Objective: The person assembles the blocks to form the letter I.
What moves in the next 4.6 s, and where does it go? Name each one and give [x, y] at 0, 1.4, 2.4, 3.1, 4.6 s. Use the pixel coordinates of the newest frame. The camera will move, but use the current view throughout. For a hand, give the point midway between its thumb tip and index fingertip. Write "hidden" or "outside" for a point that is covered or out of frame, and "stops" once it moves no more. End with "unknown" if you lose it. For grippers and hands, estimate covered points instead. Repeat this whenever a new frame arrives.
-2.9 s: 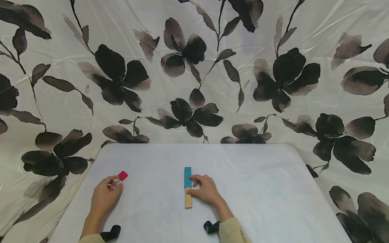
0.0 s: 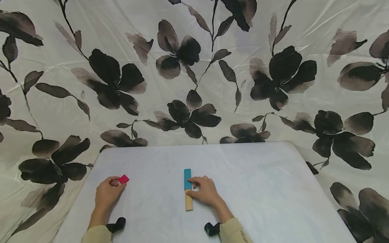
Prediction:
small red square block: [123, 180] [135, 174] [150, 167] [164, 161] [177, 161]
left hand: [117, 181] [129, 174] [144, 167] [158, 161] [172, 161]

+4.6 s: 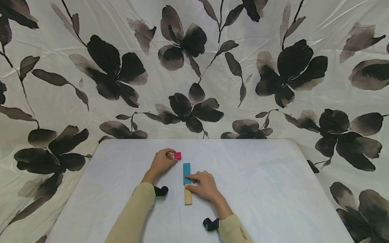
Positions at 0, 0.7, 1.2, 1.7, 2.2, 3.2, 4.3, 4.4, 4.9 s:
small red square block: [177, 156] [180, 156] [182, 156] [183, 156] stops

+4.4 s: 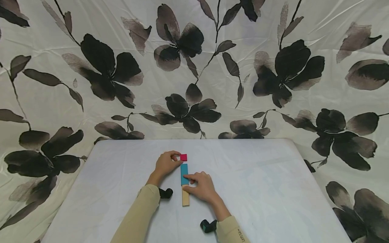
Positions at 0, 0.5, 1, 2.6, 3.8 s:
left hand: [176, 157] [176, 157] [176, 157] [176, 157] [166, 162]

